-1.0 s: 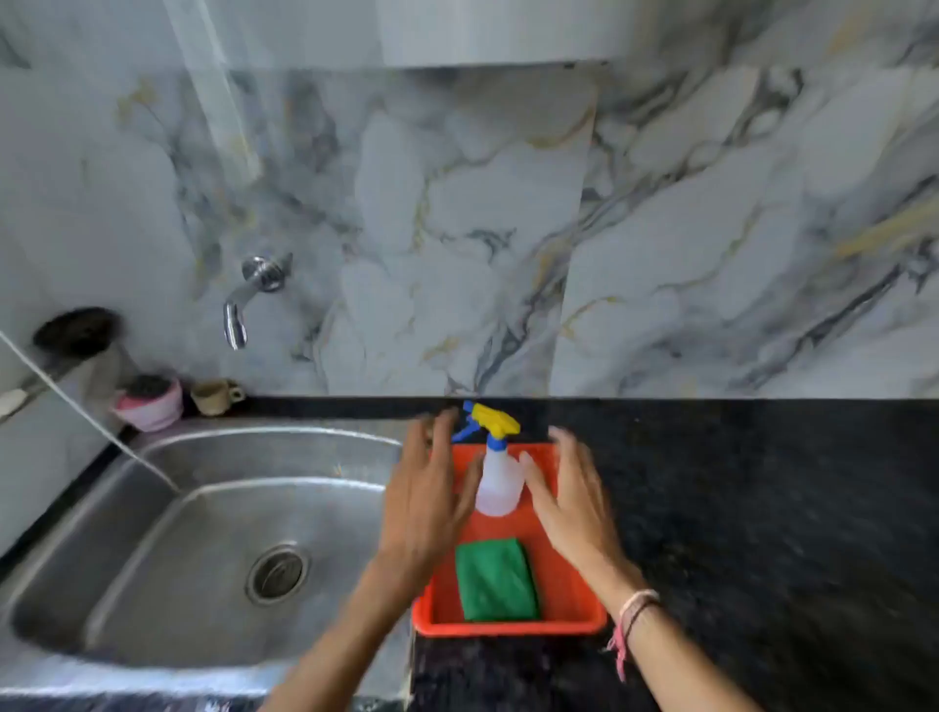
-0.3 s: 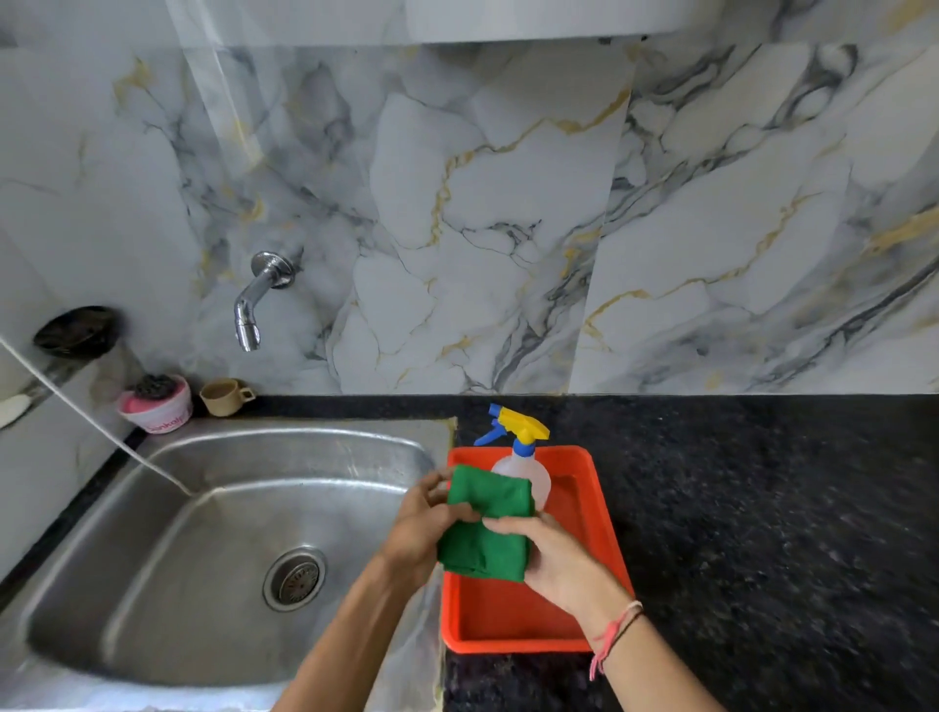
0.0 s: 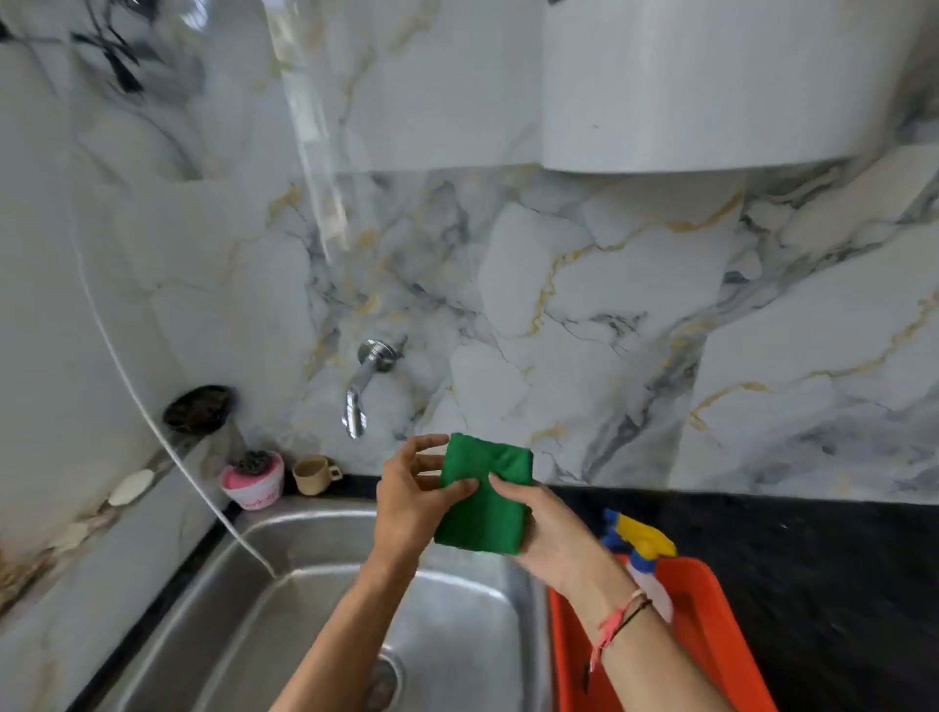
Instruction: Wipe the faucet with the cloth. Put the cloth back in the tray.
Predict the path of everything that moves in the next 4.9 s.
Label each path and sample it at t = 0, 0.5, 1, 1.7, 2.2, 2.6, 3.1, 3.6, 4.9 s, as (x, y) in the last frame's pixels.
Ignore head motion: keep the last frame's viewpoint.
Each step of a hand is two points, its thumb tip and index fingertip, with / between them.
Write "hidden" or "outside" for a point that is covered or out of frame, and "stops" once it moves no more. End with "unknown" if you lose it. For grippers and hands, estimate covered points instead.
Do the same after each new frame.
green cloth: (484, 493) (307, 324) (393, 397) (365, 342) (326, 381) (342, 430) (347, 385) (348, 368) outside
left hand: (476, 485)/(452, 445) (324, 292)/(317, 258) (329, 297)/(317, 260) (327, 299)/(316, 261) (328, 300)/(315, 262) (327, 297)/(315, 260) (327, 298)/(316, 260) (329, 299)/(316, 260) (608, 680)/(582, 698)
right hand: (485, 482)/(470, 472) (357, 337)/(329, 320) (412, 415)/(411, 400) (391, 362)/(385, 353) (337, 380)/(346, 356) (348, 463)/(352, 408) (373, 361)/(337, 374) (360, 372)/(388, 373) (629, 664)/(624, 692)

